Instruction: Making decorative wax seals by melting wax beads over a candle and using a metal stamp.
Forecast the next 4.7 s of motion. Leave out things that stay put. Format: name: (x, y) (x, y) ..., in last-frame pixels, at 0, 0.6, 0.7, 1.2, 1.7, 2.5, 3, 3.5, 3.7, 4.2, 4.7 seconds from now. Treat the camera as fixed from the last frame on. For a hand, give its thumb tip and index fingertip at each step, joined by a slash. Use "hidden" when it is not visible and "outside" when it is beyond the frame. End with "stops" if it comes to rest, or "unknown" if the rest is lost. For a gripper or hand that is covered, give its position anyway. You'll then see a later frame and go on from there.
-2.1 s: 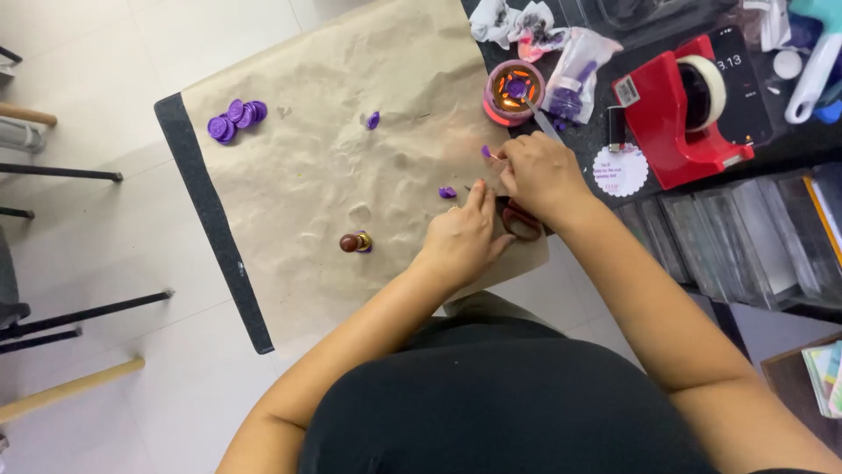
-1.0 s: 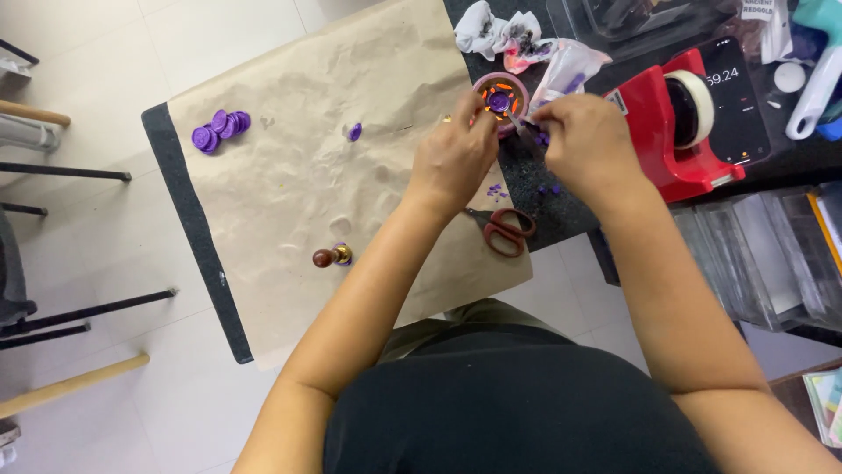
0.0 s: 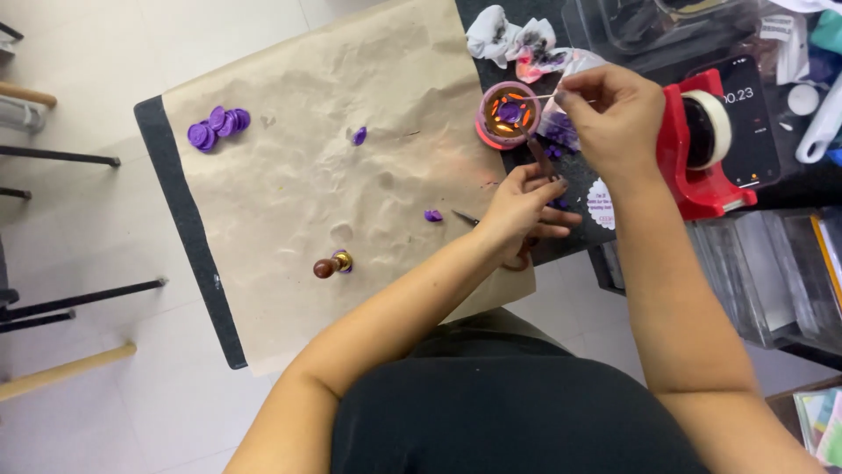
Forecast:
metal wax melting spoon: (534, 146) (502, 152) (497, 152) (496, 151) (498, 149) stops
thin stirring stick: (539, 97) (550, 92) (526, 89) (518, 97) (522, 108) (526, 109) (531, 104) (535, 113) (534, 117) (533, 119) (540, 127)
left hand: (564, 178)/(550, 170) (495, 177)/(512, 182) (488, 176)/(505, 184) (488, 174)/(505, 181) (488, 174)/(510, 178) stops
right hand: (557, 89)/(562, 84) (577, 97)/(566, 87) (556, 89)/(539, 80) (552, 92)/(529, 88) (547, 105)/(534, 106) (549, 108)/(536, 108) (551, 104)/(544, 102) (552, 113)/(551, 114) (548, 118)/(550, 120) (550, 127)/(546, 129) (556, 135)/(557, 135)

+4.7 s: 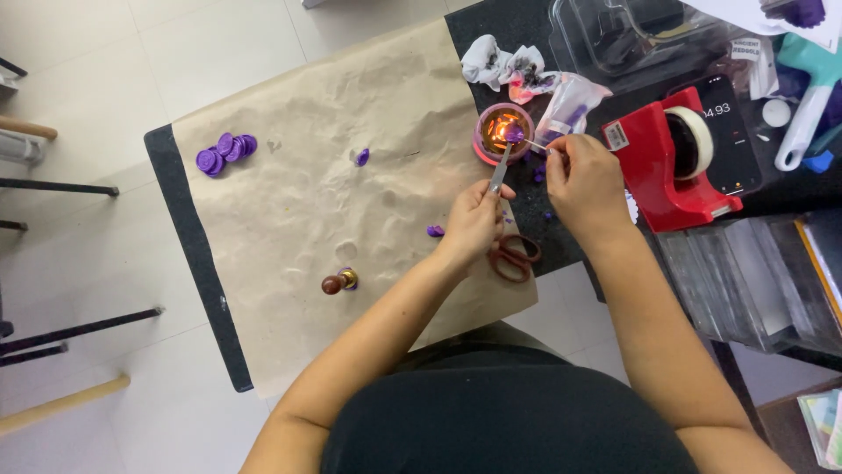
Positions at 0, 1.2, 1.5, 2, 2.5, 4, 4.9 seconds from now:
thin stirring stick: (537, 145) (534, 142) (532, 146) (528, 129) (525, 129) (530, 134) (528, 138)
right hand: (552, 152)/(553, 151) (546, 152)/(544, 154) (545, 154)/(543, 158) (542, 131)/(543, 129) (539, 133)/(539, 131) (547, 136)/(547, 136) (540, 140)/(540, 139)

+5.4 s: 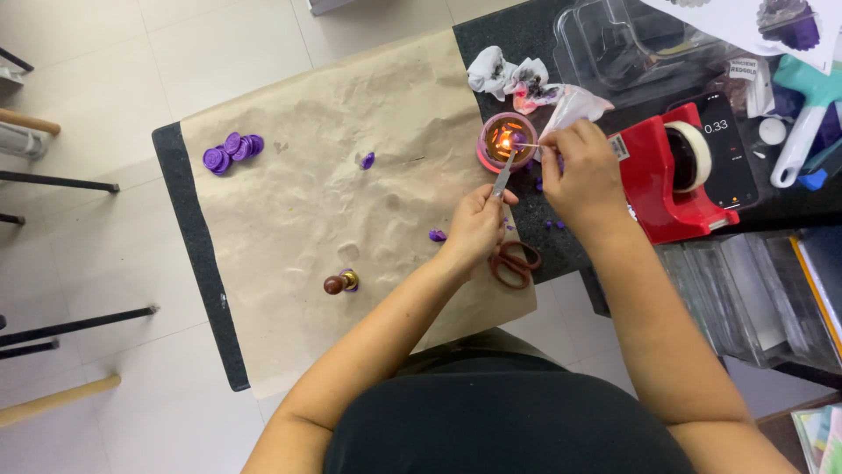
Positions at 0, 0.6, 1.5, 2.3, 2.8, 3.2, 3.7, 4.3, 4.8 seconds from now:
metal wax melting spoon: (505, 171) (503, 168) (481, 99) (482, 95) (498, 113) (498, 171) (494, 166) stops
thin stirring stick: (531, 145) (531, 138) (522, 80) (529, 74) (550, 84) (533, 138) stops
left hand: (495, 193)/(515, 201) (493, 189)/(512, 197) (462, 122)/(476, 132) (462, 112)/(478, 123) (482, 132)/(489, 145) (481, 189)/(497, 201) (478, 187)/(494, 199) stops
right hand: (544, 145)/(544, 145) (547, 139)/(546, 139) (549, 87)/(533, 84) (549, 72)/(539, 70) (566, 92)/(563, 90) (554, 140)/(548, 140) (546, 140)/(543, 137) (553, 133)/(558, 144) (544, 144)/(548, 144)

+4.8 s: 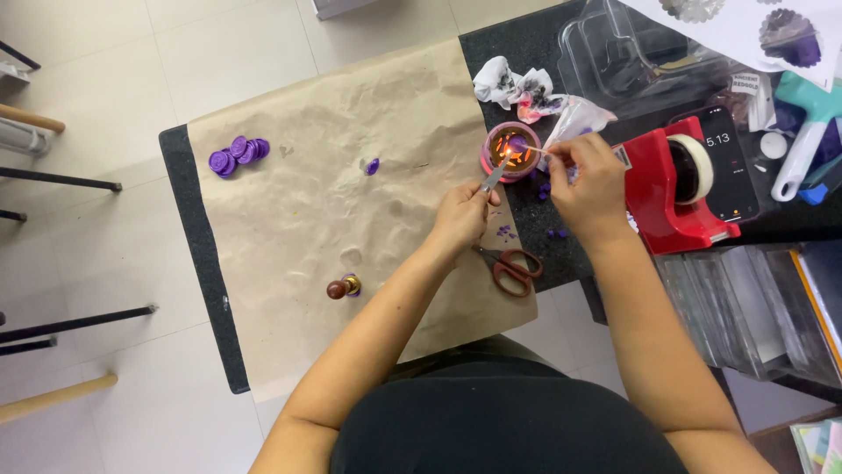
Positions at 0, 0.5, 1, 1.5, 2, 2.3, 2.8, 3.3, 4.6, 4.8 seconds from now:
metal wax melting spoon: (497, 172) (497, 172) (495, 172) (497, 172) (496, 172) (498, 173) (495, 174) (497, 175) (459, 219) (461, 235)
thin stirring stick: (537, 150) (538, 153) (527, 145) (532, 147) (538, 143) (539, 151) (539, 151) (543, 154) (492, 245) (507, 223)
left hand: (484, 190)/(498, 203) (481, 190)/(497, 203) (482, 195)/(497, 207) (482, 194)/(499, 206) (483, 192)/(498, 205) (485, 194)/(500, 204) (482, 193)/(498, 204) (483, 191)/(499, 202) (460, 252)/(477, 245) (464, 267)/(479, 266)
right hand: (548, 154)/(551, 154) (553, 160)/(556, 160) (538, 146)/(540, 143) (547, 148)/(548, 146) (559, 141)/(562, 143) (556, 149)/(556, 164) (554, 155)/(563, 169) (553, 162)/(561, 164) (489, 228)/(485, 234) (458, 255)/(459, 253)

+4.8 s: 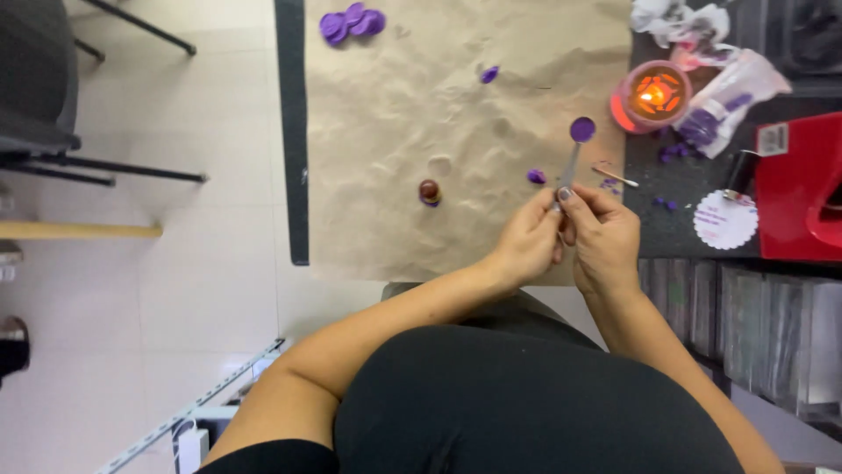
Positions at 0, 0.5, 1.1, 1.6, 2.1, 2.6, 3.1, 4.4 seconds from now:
metal wax melting spoon: (570, 171) (522, 181) (426, 134) (426, 134) (435, 131) (437, 131) (436, 132) (430, 131)
left hand: (559, 206)/(576, 210) (474, 280)/(495, 259) (389, 159)/(357, 130) (400, 173)/(343, 123) stops
right hand: (561, 191)/(561, 189) (529, 197)/(527, 199) (439, 128)/(442, 142) (437, 125)/(440, 136) (447, 123)/(449, 132) (448, 124)/(450, 131) (448, 124)/(448, 132) (443, 123)/(440, 129)

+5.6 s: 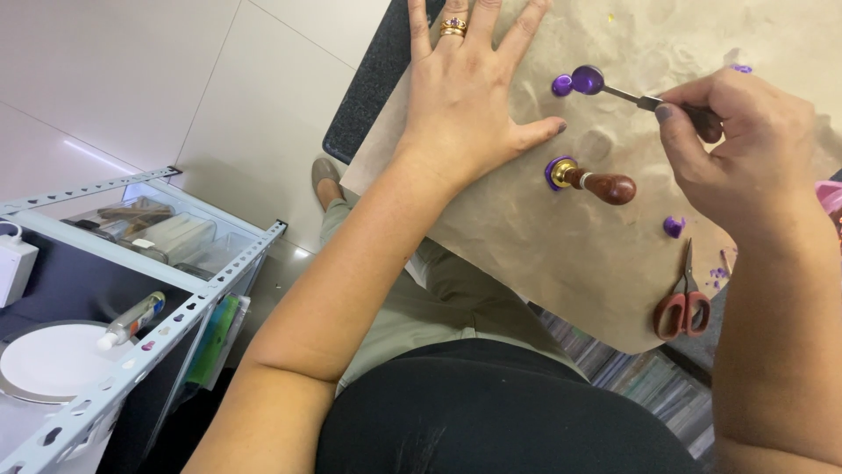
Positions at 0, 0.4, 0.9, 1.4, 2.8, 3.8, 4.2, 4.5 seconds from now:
left hand: (562, 125)/outside (501, 133)/(515, 121) (515, 165)/(561, 118) (515, 168)/(561, 117) (492, 165)/(493, 163) (486, 162)/(503, 143) stops
right hand: (677, 108)/(664, 106) (677, 106)/(664, 105) (671, 97)/(660, 101) (670, 97)/(656, 100) (675, 99)/(659, 100) (669, 108)/(660, 115) (678, 110)/(669, 121) (693, 108)/(681, 121)

